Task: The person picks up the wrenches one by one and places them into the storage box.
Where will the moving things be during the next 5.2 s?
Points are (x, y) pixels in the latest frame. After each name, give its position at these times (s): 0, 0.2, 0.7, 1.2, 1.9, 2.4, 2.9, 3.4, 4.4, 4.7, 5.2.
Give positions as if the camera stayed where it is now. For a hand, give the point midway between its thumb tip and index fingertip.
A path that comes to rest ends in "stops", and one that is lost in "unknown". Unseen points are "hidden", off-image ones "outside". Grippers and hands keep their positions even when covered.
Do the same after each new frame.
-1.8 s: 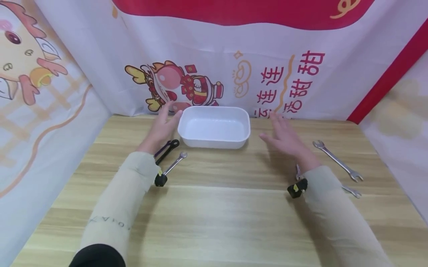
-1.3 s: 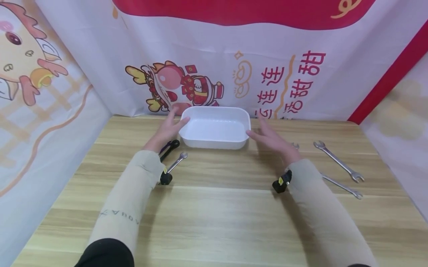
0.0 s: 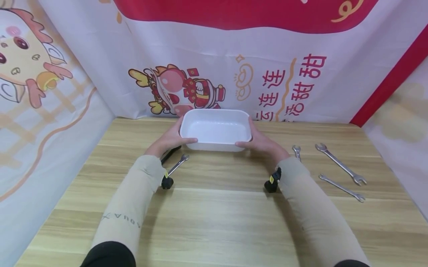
white plastic storage box: (216, 131) (217, 131) (223, 132) (229, 136) (233, 143) (237, 152) (240, 159) (240, 164) (237, 167) stops
left hand: (191, 126) (192, 126) (198, 128) (203, 131) (204, 139) (204, 149) (205, 156) (205, 161) (204, 165) (204, 165) (193, 162)
right hand: (237, 128) (239, 128) (244, 130) (250, 134) (258, 142) (264, 152) (268, 160) (268, 164) (263, 167) stops

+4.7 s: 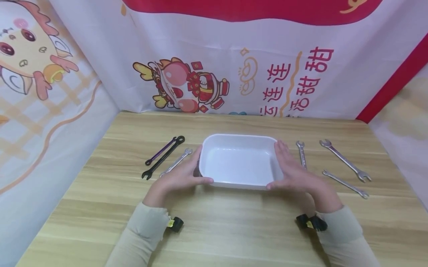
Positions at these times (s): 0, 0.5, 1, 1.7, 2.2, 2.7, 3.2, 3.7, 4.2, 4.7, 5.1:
small silver open-end wrench: (177, 163) (177, 163) (177, 163) (178, 163) (179, 165) (180, 169) (180, 169) (179, 169) (174, 161) (176, 156) (182, 156)
left hand: (207, 160) (196, 156) (184, 158) (177, 163) (174, 167) (174, 171) (176, 171) (174, 170) (169, 163) (170, 158) (176, 158)

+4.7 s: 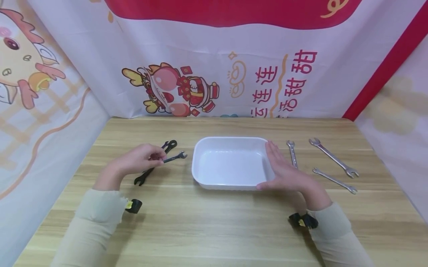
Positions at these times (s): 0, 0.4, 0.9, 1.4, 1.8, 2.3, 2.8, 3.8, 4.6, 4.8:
small silver open-end wrench: (167, 160) (173, 159) (184, 158) (197, 157) (207, 158) (218, 160) (223, 168) (228, 174) stops
left hand: (162, 163) (167, 163) (179, 161) (192, 159) (201, 160) (212, 163) (218, 170) (224, 176) stops

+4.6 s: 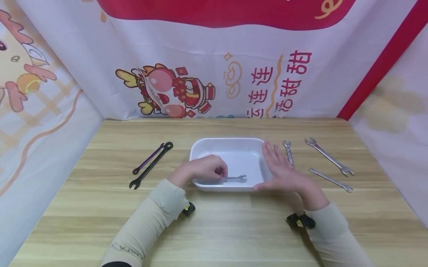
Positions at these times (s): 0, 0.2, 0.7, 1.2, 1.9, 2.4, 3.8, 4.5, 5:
left hand: (221, 179) (221, 180) (222, 180) (222, 179) (216, 172) (202, 166) (156, 160) (155, 164) (157, 167)

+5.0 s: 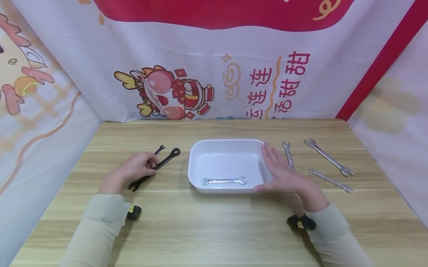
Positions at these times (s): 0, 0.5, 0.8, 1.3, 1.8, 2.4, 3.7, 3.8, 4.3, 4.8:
black combination wrench: (155, 168) (156, 171) (156, 171) (158, 170) (155, 170) (146, 161) (160, 157) (163, 155) (176, 152) (191, 151)
left hand: (156, 169) (155, 172) (155, 172) (157, 170) (155, 170) (146, 162) (159, 157) (162, 157) (177, 154) (189, 153)

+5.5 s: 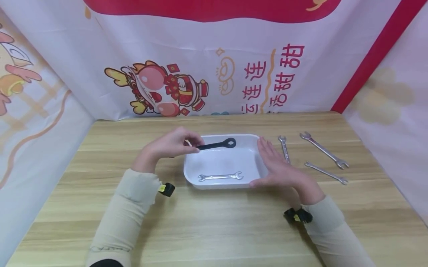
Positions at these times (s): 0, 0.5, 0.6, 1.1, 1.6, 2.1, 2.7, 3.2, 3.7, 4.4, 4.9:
black combination wrench: (201, 148) (214, 149) (216, 150) (220, 155) (223, 162) (224, 166) (223, 168) (223, 170) (223, 173) stops
left hand: (200, 149) (212, 151) (214, 152) (218, 157) (221, 163) (221, 167) (221, 170) (221, 171) (221, 173) (217, 169) (204, 159)

